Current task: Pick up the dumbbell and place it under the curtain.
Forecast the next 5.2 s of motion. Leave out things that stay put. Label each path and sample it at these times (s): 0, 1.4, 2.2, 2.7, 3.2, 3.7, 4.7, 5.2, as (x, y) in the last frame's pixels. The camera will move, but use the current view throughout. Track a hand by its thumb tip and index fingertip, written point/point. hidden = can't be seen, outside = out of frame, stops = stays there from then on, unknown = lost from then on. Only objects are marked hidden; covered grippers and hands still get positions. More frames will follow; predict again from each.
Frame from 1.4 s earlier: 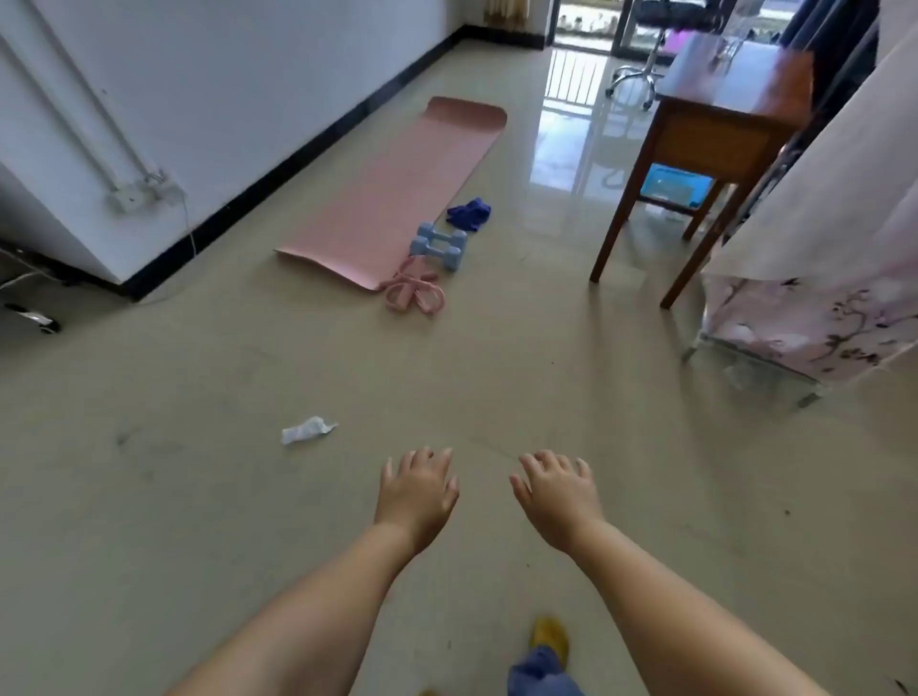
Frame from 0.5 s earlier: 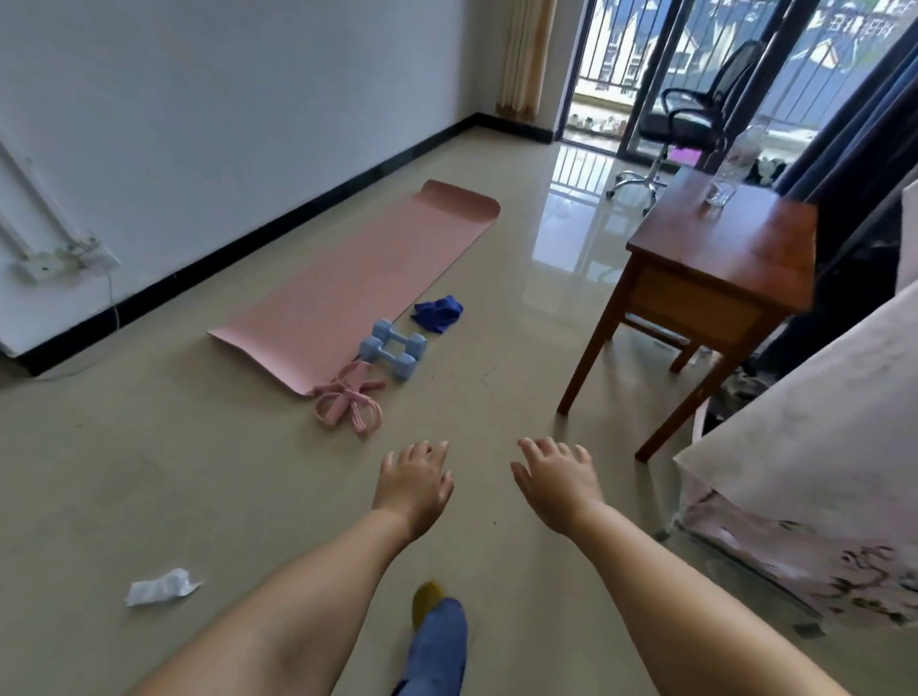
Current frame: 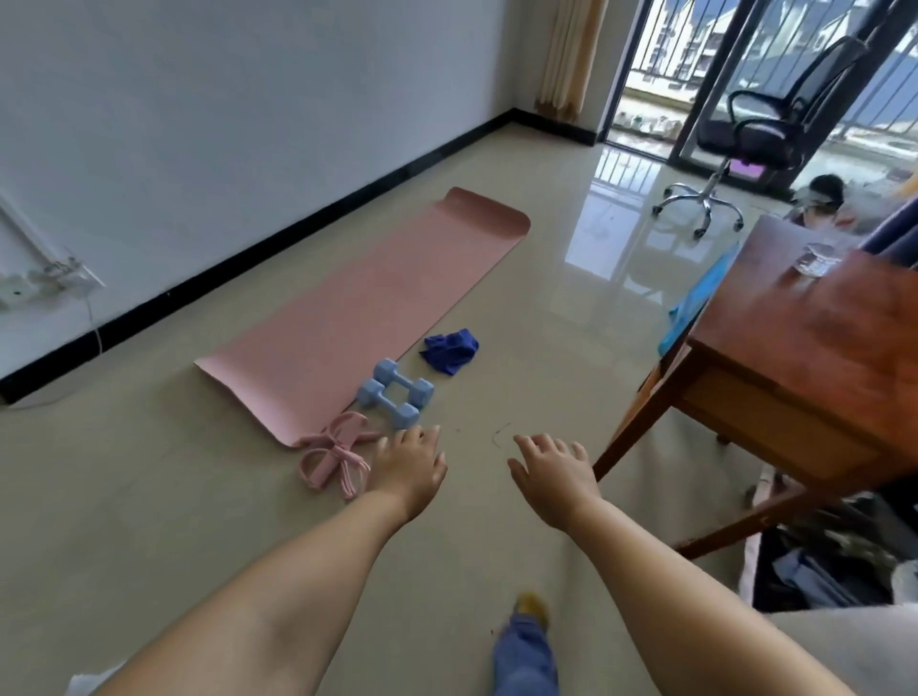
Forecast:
light blue dumbbell: (387, 403) (387, 403) (391, 408) (388, 368) (381, 281) (454, 235) (549, 129) (586, 102)
light blue dumbbell: (403, 382) (403, 382) (407, 383) (419, 340) (441, 245) (543, 207) (608, 137) (642, 102)
left hand: (440, 450)/(434, 424) (395, 369)/(384, 374) (389, 403)/(391, 402) (388, 364)/(388, 362) (389, 277)/(387, 278) (460, 232)/(459, 231) (556, 132)/(556, 130) (591, 102)/(590, 102)
right hand: (510, 457)/(516, 434) (409, 343)/(407, 343) (398, 389)/(399, 386) (409, 347)/(411, 344) (430, 252)/(433, 247) (528, 210)/(532, 209) (600, 140)/(601, 138) (633, 104)/(634, 105)

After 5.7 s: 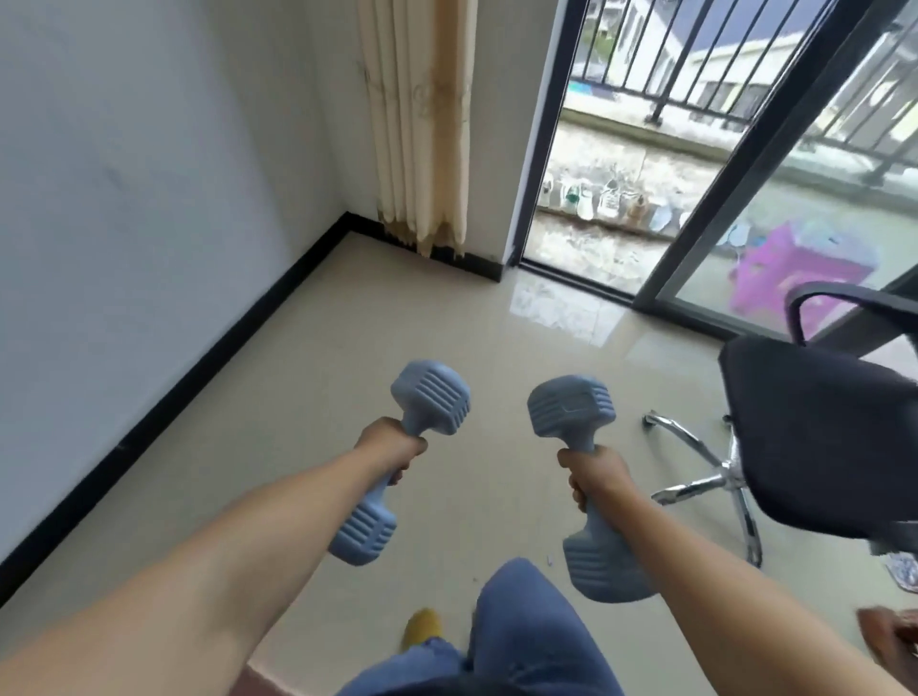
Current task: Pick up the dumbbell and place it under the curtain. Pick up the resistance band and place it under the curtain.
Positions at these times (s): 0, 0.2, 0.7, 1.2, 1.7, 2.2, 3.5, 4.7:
light blue dumbbell: (396, 459) (418, 363) (429, 243) (439, 267) (450, 296) stops
light blue dumbbell: (591, 488) (586, 381) (542, 237) (487, 273) (483, 300) (482, 299) (473, 304) (473, 304)
left hand: (416, 446)/(413, 448) (435, 346)/(433, 349) (443, 223)/(441, 224) (451, 254)/(449, 254) (458, 287)/(456, 287) (465, 288)/(463, 289) (453, 134)/(446, 129) (336, 175)/(301, 179)
right hand: (564, 463)/(566, 469) (565, 364)/(568, 368) (529, 227)/(531, 227) (481, 262)/(483, 261) (478, 293)/(479, 292) (477, 292)/(479, 291) (476, 142)/(486, 138) (368, 158)/(341, 152)

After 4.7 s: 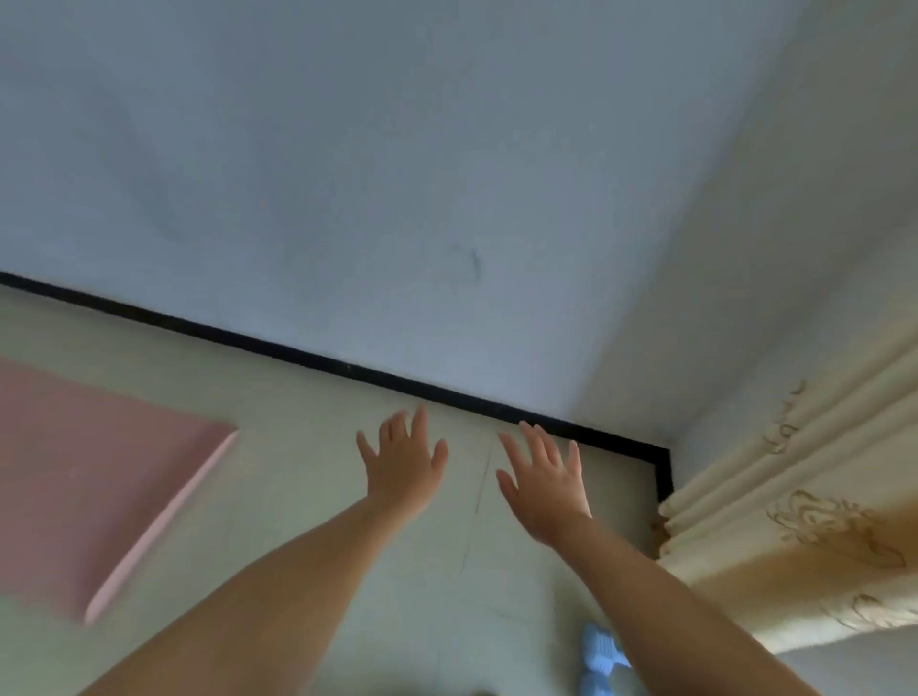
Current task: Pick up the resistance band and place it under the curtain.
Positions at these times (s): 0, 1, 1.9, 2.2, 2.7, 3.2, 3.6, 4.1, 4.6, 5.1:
left hand: (438, 434)/(417, 398) outside outside outside outside outside outside outside outside outside
right hand: (499, 466)/(503, 427) outside outside outside outside outside outside outside outside outside

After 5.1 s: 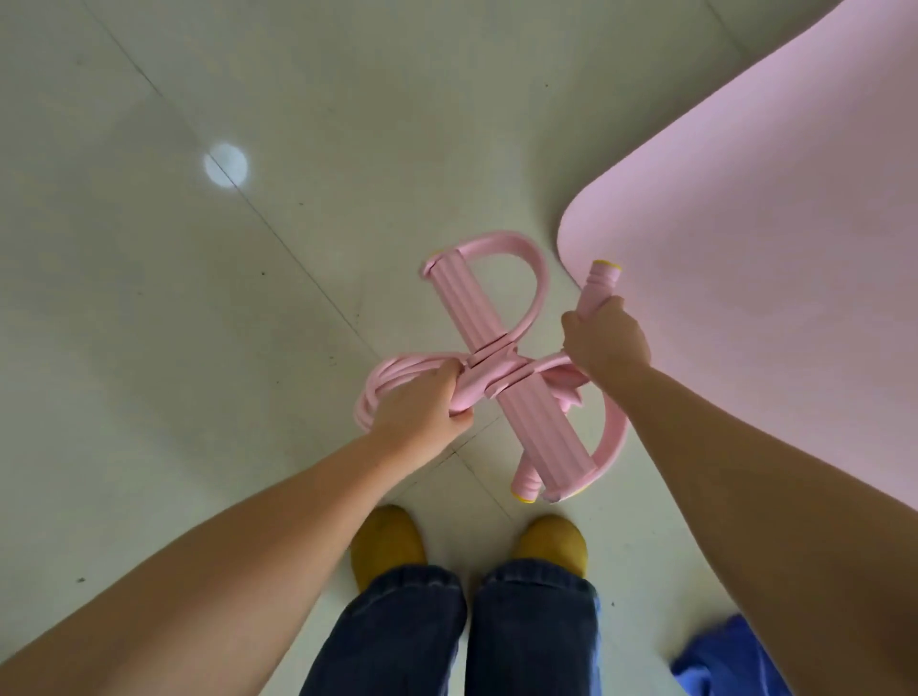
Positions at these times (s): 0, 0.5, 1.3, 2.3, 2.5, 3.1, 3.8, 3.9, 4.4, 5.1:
pink pedal resistance band: (499, 369) outside hidden hidden hidden hidden hidden hidden hidden outside

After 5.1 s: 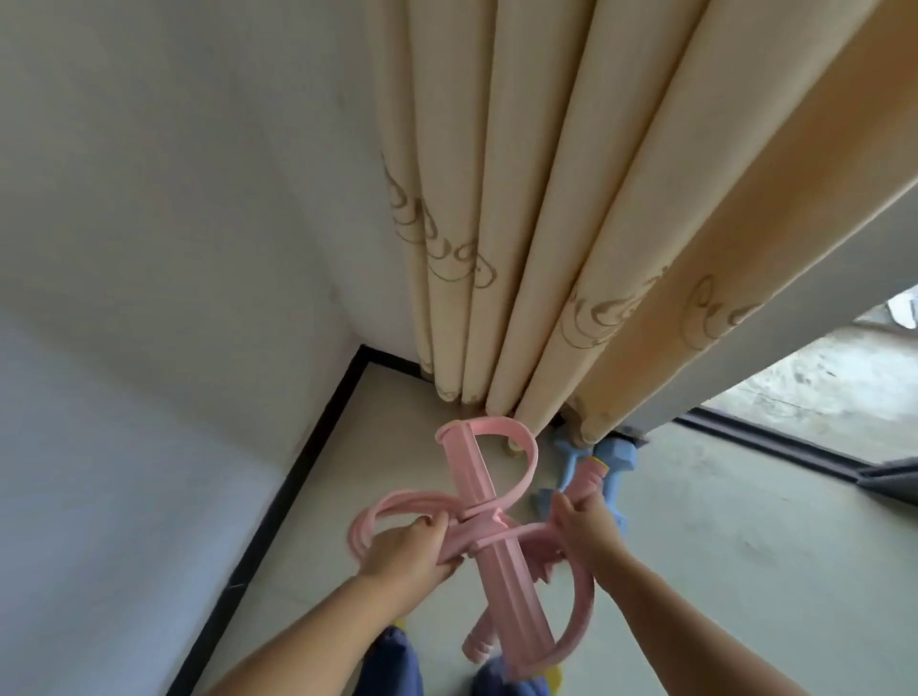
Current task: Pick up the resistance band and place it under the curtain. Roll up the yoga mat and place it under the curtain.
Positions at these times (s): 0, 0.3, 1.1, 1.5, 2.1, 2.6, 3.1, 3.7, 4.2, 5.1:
pink pedal resistance band: (483, 525) (479, 487) (493, 454) (494, 461) (494, 461) (494, 461) (494, 461) hidden hidden hidden
left hand: (463, 549)/(446, 519) (466, 496)/(455, 476) (480, 469)/(480, 443) (500, 447)/(493, 415) (419, 275)/(414, 202) (259, 292)/(214, 226) outside unknown
right hand: (558, 501)/(562, 516) (526, 473)/(530, 485) (529, 466)/(546, 462) (548, 455)/(560, 447) (456, 315)/(476, 252) (345, 295)/(340, 240) outside unknown

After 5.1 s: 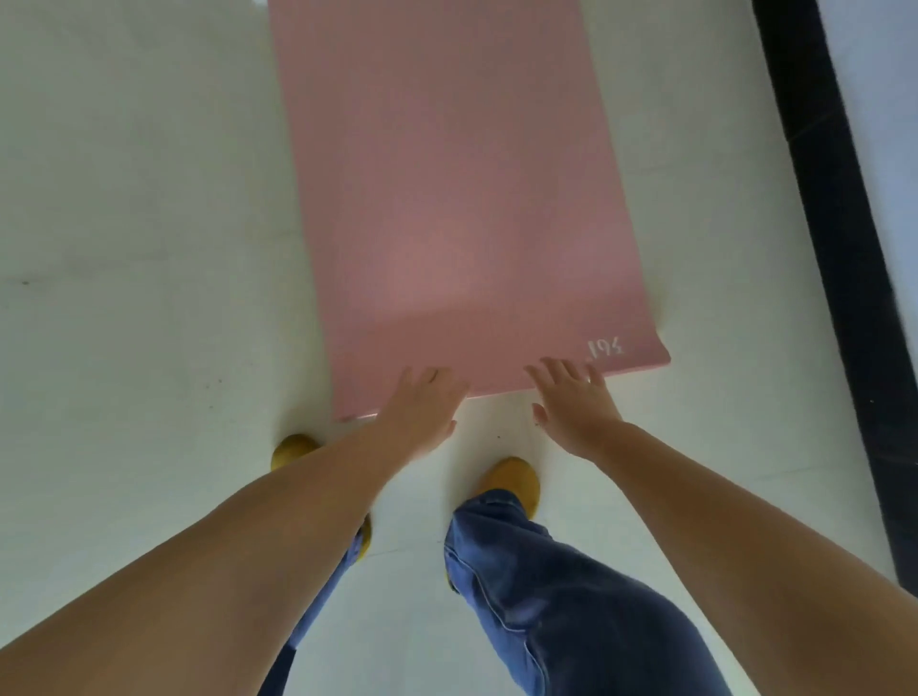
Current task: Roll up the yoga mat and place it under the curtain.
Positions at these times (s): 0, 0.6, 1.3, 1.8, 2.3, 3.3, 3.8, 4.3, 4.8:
pink yoga mat: (466, 187) (458, 227) (448, 221) (449, 217) (448, 211) (443, 178) (431, 162) (410, 171) (407, 190)
left hand: (456, 417)/(463, 378) (456, 350)/(454, 331) (449, 339)/(455, 330) unknown
right hand: (532, 403)/(527, 362) (501, 345)/(513, 343) (475, 324)/(475, 307) (470, 327)/(472, 311) (464, 328)/(482, 328) (471, 291)/(461, 260) (448, 276)/(441, 257) (427, 300)/(417, 286) (425, 321)/(412, 307)

